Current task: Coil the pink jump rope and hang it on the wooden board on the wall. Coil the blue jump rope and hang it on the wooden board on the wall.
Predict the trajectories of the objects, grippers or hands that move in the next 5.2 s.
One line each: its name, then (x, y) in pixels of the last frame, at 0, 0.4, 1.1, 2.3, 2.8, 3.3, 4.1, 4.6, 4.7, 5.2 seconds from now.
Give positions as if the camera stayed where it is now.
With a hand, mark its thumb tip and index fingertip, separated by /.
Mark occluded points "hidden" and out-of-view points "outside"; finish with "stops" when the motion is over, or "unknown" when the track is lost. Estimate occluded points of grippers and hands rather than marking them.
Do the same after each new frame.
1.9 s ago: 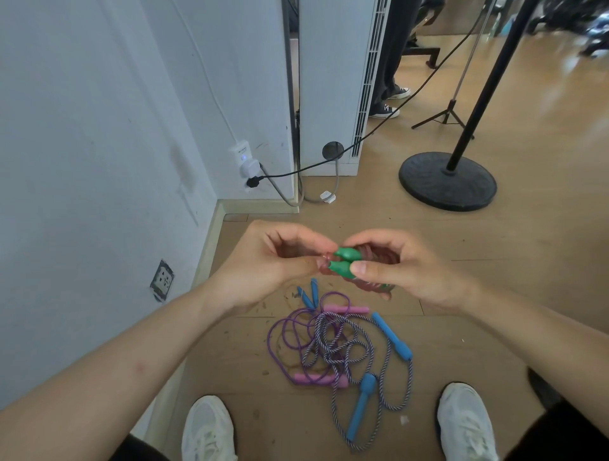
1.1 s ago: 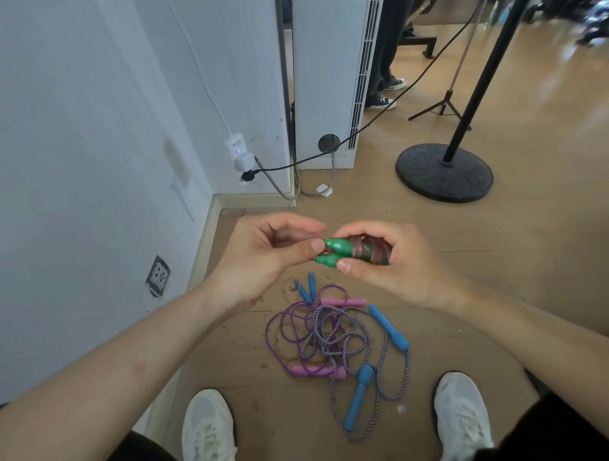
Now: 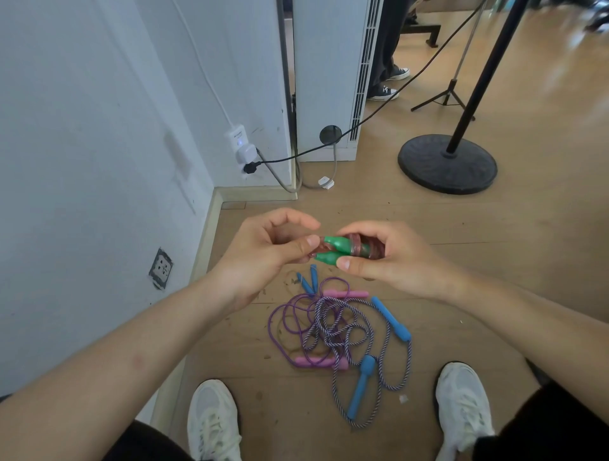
pink jump rope with green handles: (350, 248) (352, 251) (346, 243) outside hidden hidden hidden hidden hidden hidden
striped jump rope with blue handles: (363, 344) (363, 344) (363, 344) (363, 344) (363, 344) (363, 344) (363, 344) (363, 344) (363, 344) (352, 323)
left hand: (316, 242)/(319, 230) (319, 257)/(329, 243) (287, 201)/(295, 205) unknown
right hand: (338, 263)/(331, 247) (340, 264)/(332, 253) (337, 257)/(330, 230) unknown

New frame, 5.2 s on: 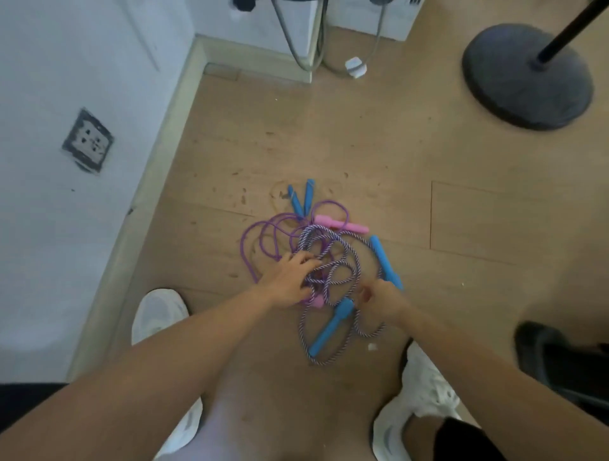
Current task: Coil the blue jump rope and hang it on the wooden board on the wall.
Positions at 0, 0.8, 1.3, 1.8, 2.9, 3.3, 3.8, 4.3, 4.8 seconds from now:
striped jump rope with blue handles: (343, 285) (362, 263) (364, 271) (376, 258) (406, 188) (387, 181) (396, 197) (418, 181) (453, 60)
left hand: (311, 290)/(319, 260) (235, 229)/(233, 232) (314, 305)/(317, 285) (260, 261)/(261, 249) (232, 87)/(255, 119) (344, 208)/(343, 191) (309, 129)/(312, 140) (319, 52)/(323, 134) outside/(293, 48)
right hand: (358, 304)/(358, 297) (394, 283)/(396, 268) (379, 292)/(384, 280) (369, 257)/(374, 257) (426, 194)/(431, 188) (380, 160)/(350, 160) (352, 218)/(342, 196) (366, 221)/(364, 206) (403, 150)/(378, 167)

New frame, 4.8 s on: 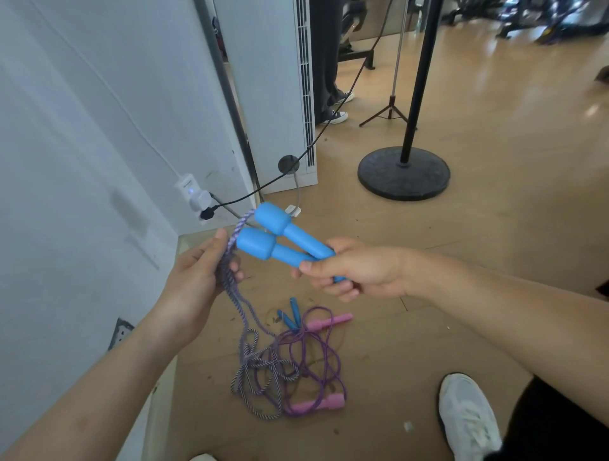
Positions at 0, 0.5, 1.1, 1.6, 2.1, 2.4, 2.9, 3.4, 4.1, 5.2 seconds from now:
striped jump rope with blue handles: (288, 245) (306, 218) (299, 240) (304, 311) (297, 339) (302, 298) (339, 247) (330, 317) (309, 323) (326, 271)
left hand: (223, 231)/(243, 249) (285, 270)/(287, 291) (288, 292)/(291, 296) (274, 298)/(272, 294) (259, 300)/(268, 294) (240, 293)/(252, 281) (277, 336)/(277, 349) (272, 294)/(268, 314) (236, 276)/(229, 290) (273, 306)/(242, 322)
right hand: (300, 269)/(294, 279) (307, 232)/(309, 244) (310, 265)/(313, 269) (316, 345)/(332, 311) (317, 354)/(324, 337) (320, 331)/(323, 322) (345, 262)/(346, 230) (355, 311)/(328, 302) (316, 343)/(316, 329) (333, 278)/(326, 249)

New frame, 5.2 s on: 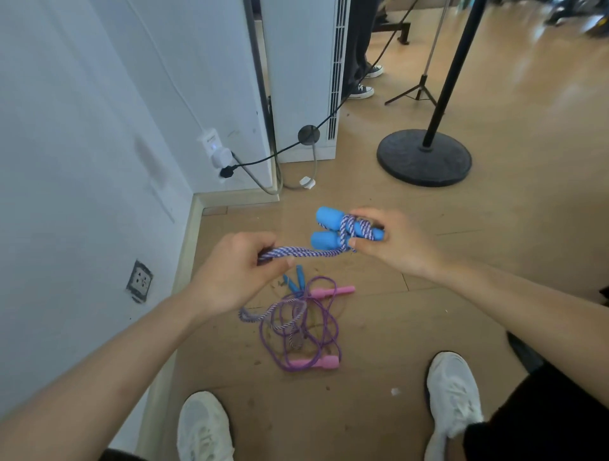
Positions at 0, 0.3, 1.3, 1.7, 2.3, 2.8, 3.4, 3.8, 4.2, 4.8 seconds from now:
striped jump rope with blue handles: (345, 233) (322, 297) (313, 288) (283, 234) (277, 242) (295, 248) (287, 272) (313, 292) (302, 263) (258, 221)
left hand: (292, 258)/(263, 268) (303, 245)/(287, 251) (321, 319)/(344, 246) (307, 236)/(300, 221) (304, 247)/(294, 232) (301, 296)/(310, 199) (277, 313)/(286, 253) (288, 311)/(326, 272) (296, 309)/(320, 252) (274, 246)/(266, 192)
right hand: (350, 241)/(346, 214) (336, 303)/(319, 287) (311, 280)/(312, 259) (316, 227)/(303, 239) (305, 241)/(309, 280) (305, 244)/(319, 280) (333, 265)/(334, 265) (335, 254)/(337, 243) (349, 211)/(356, 219) (331, 284)/(317, 274)

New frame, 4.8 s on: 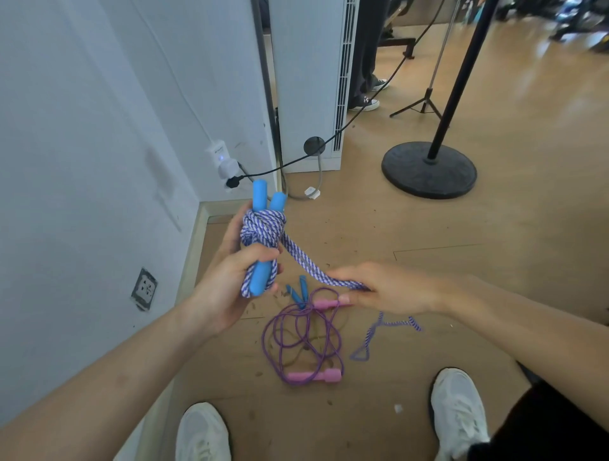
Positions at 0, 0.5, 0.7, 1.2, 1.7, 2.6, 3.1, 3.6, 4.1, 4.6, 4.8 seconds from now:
striped jump rope with blue handles: (264, 234) (302, 290) (324, 317) (320, 295) (270, 249) (319, 306) (308, 290) (317, 239) (312, 261) (325, 270) (331, 244)
left hand: (279, 259)/(272, 206) (296, 318)/(306, 274) (317, 344)/(329, 305) (340, 317)/(327, 290) (271, 231)/(276, 223) (352, 337)/(316, 302) (322, 275)/(313, 256) (296, 239)/(289, 227) (286, 224)/(288, 238) (301, 234)/(306, 249) (299, 204)/(307, 220)
right hand: (335, 298)/(321, 288) (343, 271)/(339, 267) (351, 241)/(342, 236) (353, 213)/(351, 209) (338, 267)/(325, 265) (326, 255)/(320, 249) (333, 233)/(317, 241) (337, 226)/(326, 220) (327, 253)/(305, 233) (319, 315)/(296, 243) (327, 278)/(314, 240)

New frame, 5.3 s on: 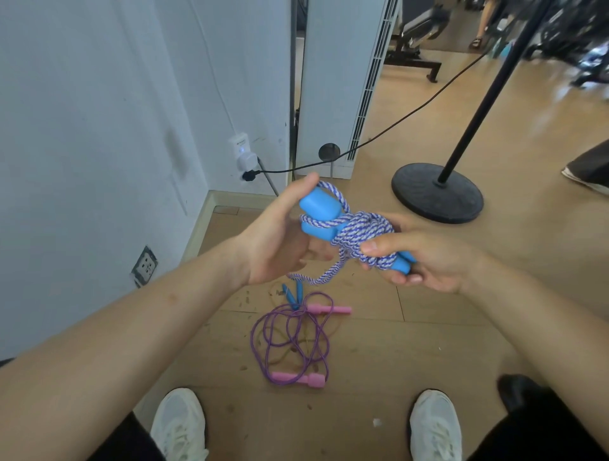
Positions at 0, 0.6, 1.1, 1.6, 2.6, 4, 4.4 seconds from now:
striped jump rope with blue handles: (360, 236) (364, 228) (368, 230) (350, 284) (367, 274) (364, 248) (346, 249)
left hand: (319, 183)/(354, 227) (323, 195)/(349, 240) (331, 254)/(327, 266) (317, 243)/(321, 238) (296, 233)/(295, 229) (304, 225)/(304, 225) (310, 234)/(300, 220)
right hand: (362, 252)/(341, 237) (356, 247)/(346, 224) (360, 255)/(359, 214) (361, 310)/(341, 264) (369, 302)/(359, 263) (368, 248)/(356, 246) (351, 250)/(334, 241)

